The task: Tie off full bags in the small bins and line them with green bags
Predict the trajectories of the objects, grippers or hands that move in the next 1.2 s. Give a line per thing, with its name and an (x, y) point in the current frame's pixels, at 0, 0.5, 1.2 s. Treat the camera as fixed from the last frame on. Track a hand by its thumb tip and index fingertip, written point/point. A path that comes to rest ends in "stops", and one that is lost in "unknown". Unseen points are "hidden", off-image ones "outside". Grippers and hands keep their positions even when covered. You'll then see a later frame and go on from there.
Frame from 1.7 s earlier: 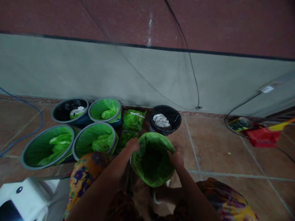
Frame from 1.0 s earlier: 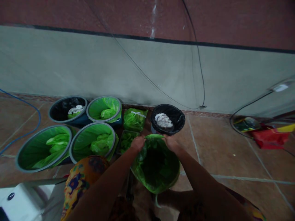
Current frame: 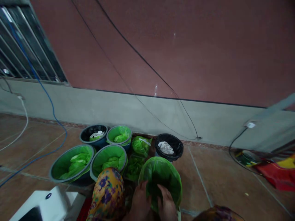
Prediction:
left hand: (147, 199)/(148, 182) (139, 188)/(138, 181) (140, 184)/(140, 176)
right hand: (160, 200)/(156, 187) (162, 207)/(157, 202) (156, 194)/(154, 191)

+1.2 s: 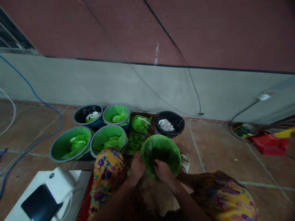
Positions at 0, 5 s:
left hand: (140, 160)/(139, 152) (145, 154)/(144, 153)

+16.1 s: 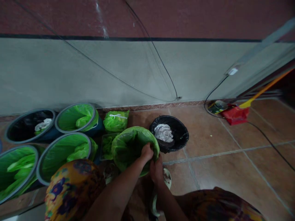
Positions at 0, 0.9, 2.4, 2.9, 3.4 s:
small bin with green liner: (135, 151) (137, 154) (136, 157) stops
left hand: (151, 148)/(152, 146) (117, 148)/(115, 143) (127, 133)/(126, 129) (124, 138)/(125, 138) (123, 140)/(118, 131)

